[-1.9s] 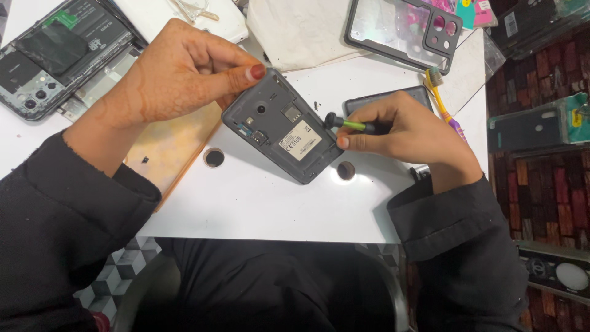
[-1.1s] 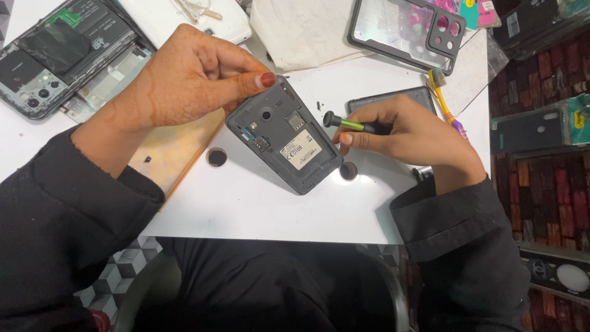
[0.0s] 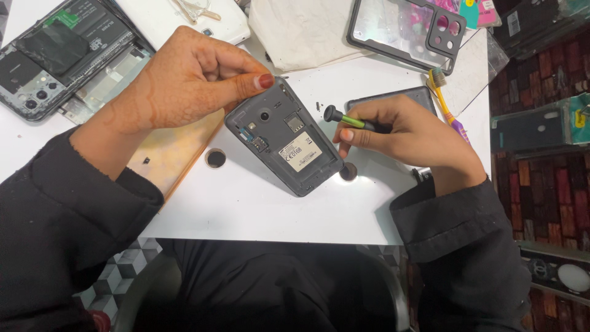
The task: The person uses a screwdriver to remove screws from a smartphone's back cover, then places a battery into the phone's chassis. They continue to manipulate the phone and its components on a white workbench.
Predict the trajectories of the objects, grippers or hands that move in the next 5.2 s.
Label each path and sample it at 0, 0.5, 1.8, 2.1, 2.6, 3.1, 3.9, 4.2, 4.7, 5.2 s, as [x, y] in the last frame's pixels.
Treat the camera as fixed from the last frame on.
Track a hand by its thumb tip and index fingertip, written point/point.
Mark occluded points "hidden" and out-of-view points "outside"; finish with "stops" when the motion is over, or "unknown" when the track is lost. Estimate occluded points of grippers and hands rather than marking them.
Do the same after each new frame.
dark gray smartphone without back cover: [283, 136] [283, 139] [290, 153] [292, 160] [290, 162] [288, 162] [290, 157] [288, 154] stops
green and black screwdriver: [357, 123] [349, 130] [472, 196] [457, 196] [346, 203] [328, 196] [330, 197] [326, 192] [328, 182] [325, 191]
Samsung battery: [421, 175] hidden [435, 184] [434, 196] [321, 184] [311, 186] [309, 179] [305, 176] stops
left hand: [267, 86]/[268, 84] [270, 88]/[271, 88] [262, 161]/[291, 89] [257, 169]/[294, 95] [259, 173]/[297, 101] [254, 174]/[293, 103] [255, 167]/[293, 95] [257, 162]/[291, 92] [258, 161]/[288, 91] [252, 167]/[285, 95]
right hand: [343, 137]/[335, 145] [335, 170]/[335, 151] [419, 208]/[472, 176] [427, 200]/[438, 175] [321, 188]/[349, 168] [312, 214]/[320, 157] [297, 223]/[316, 160] [297, 211]/[312, 154] [297, 208]/[315, 167] [293, 212]/[308, 171]

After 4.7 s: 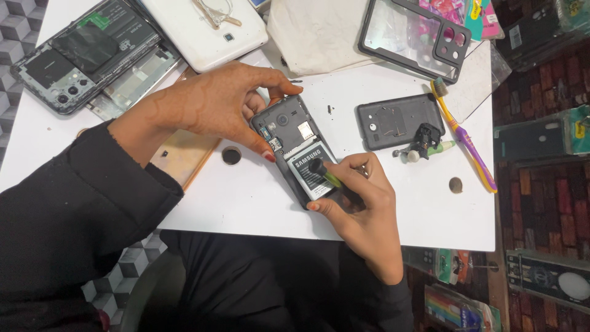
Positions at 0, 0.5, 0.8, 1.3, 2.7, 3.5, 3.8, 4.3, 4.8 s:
dark gray smartphone without back cover: [295, 151] [293, 155] [293, 161] [289, 164] [286, 172] [291, 160] [291, 163] [293, 170] [293, 170]
green and black screwdriver: [336, 181] [333, 189] [334, 192] [326, 196] [327, 196] [326, 195] [325, 202] [333, 192] [318, 194]
Samsung battery: [313, 171] [312, 174] [314, 178] [305, 179] [299, 186] [304, 179] [302, 182] [299, 191] [297, 191]
left hand: [267, 159]/[298, 92] [262, 165]/[294, 97] [262, 171]/[294, 103] [257, 170]/[294, 106] [254, 174]/[299, 112] [269, 175]/[313, 105] [284, 174]/[319, 112] [281, 183]/[323, 118] [297, 159]/[324, 115]
right hand: [304, 205]/[323, 166] [301, 209]/[316, 170] [307, 208]/[320, 173] [295, 212]/[308, 172] [304, 211]/[311, 182] [302, 206]/[315, 164] [302, 207]/[323, 156] [305, 215]/[320, 167] [289, 230]/[308, 167]

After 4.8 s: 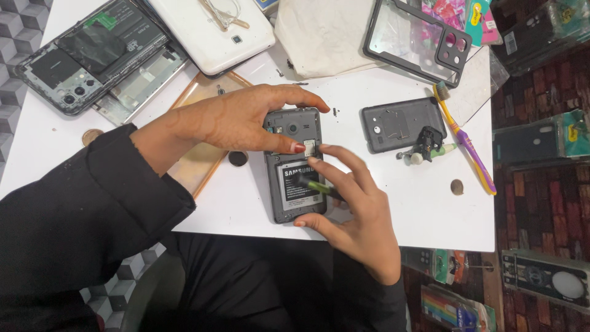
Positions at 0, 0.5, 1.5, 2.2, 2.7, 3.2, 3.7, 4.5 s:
green and black screwdriver: [322, 188] [338, 203] [358, 213] [373, 310] [323, 292] [298, 284] [368, 287] [341, 208]
Samsung battery: [301, 185] [304, 188] [316, 203] [277, 273] [277, 272] [287, 285] [340, 269] [311, 184]
right hand: [293, 225]/[312, 161] [299, 224]/[341, 152] [334, 205]/[347, 186] [337, 264]/[345, 258] [279, 286]/[279, 253] [289, 297]/[291, 281] [334, 272]/[339, 258] [323, 211]/[315, 178]

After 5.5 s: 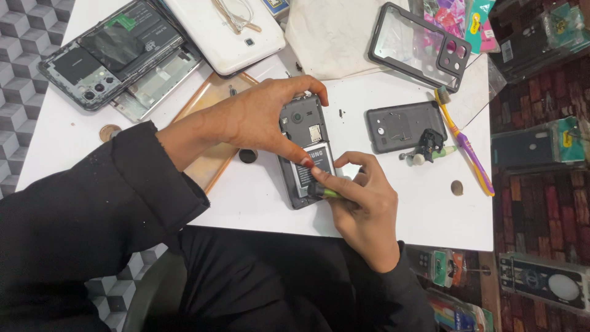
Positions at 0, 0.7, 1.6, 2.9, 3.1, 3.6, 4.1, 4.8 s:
dark gray smartphone without back cover: [306, 150] [304, 156] [304, 156] [318, 147] [319, 146] [317, 148] [303, 158] [314, 147]
green and black screwdriver: [330, 193] [338, 193] [339, 188] [336, 175] [338, 173] [339, 178] [333, 180] [333, 187]
Samsung battery: [313, 170] [311, 175] [306, 179] [312, 171] [314, 170] [315, 170] [299, 180] [309, 169]
left hand: [303, 165]/[322, 106] [303, 172]/[327, 112] [303, 175]/[346, 95] [308, 164]/[313, 143] [308, 162]/[304, 147] [320, 112]/[315, 137] [320, 116]/[313, 136] [311, 80]/[321, 125]
right hand: [327, 191]/[317, 167] [320, 189]/[342, 179] [314, 193]/[324, 167] [322, 175]/[328, 171] [327, 172]/[331, 171] [331, 176]/[335, 148] [318, 177]/[330, 156] [312, 185]/[345, 148]

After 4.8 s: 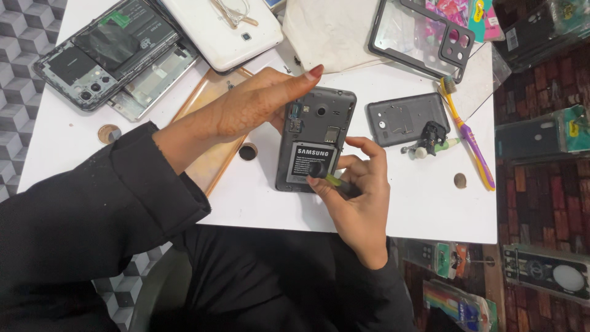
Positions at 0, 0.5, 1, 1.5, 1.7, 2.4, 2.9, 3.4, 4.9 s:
dark gray smartphone without back cover: [314, 140] [316, 139] [317, 137] [316, 136] [316, 137] [317, 137] [325, 141] [314, 152] [311, 154]
green and black screwdriver: [335, 181] [336, 177] [335, 176] [334, 174] [332, 174] [338, 177] [361, 191] [381, 198] [397, 64]
left hand: [310, 72]/[322, 118] [294, 54]/[321, 113] [288, 43]/[318, 91] [305, 110]/[317, 90] [299, 114]/[314, 89] [299, 113]/[313, 91] [304, 83]/[322, 66] [291, 162]/[327, 116] [296, 191]/[314, 126]
right hand: [313, 179]/[346, 141] [313, 176]/[337, 146] [314, 175]/[338, 145] [312, 173]/[337, 145] [311, 174]/[337, 143] [314, 174]/[339, 148] [330, 168]/[347, 166] [369, 176]/[357, 180] [373, 87]/[435, 19]

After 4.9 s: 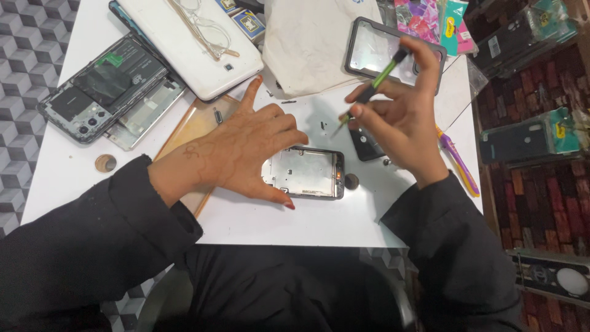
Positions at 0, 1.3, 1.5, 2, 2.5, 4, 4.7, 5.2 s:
green and black screwdriver: [374, 86] [365, 124] [364, 128] [361, 135] stops
left hand: [288, 208]/[302, 145] [285, 212]/[307, 174] stops
right hand: [354, 107]/[405, 44] [358, 142]/[381, 91] [357, 145]/[378, 97] [356, 161]/[374, 112] [356, 147]/[380, 112] [359, 147]/[384, 108] [355, 143]/[381, 101] [365, 140]/[375, 105]

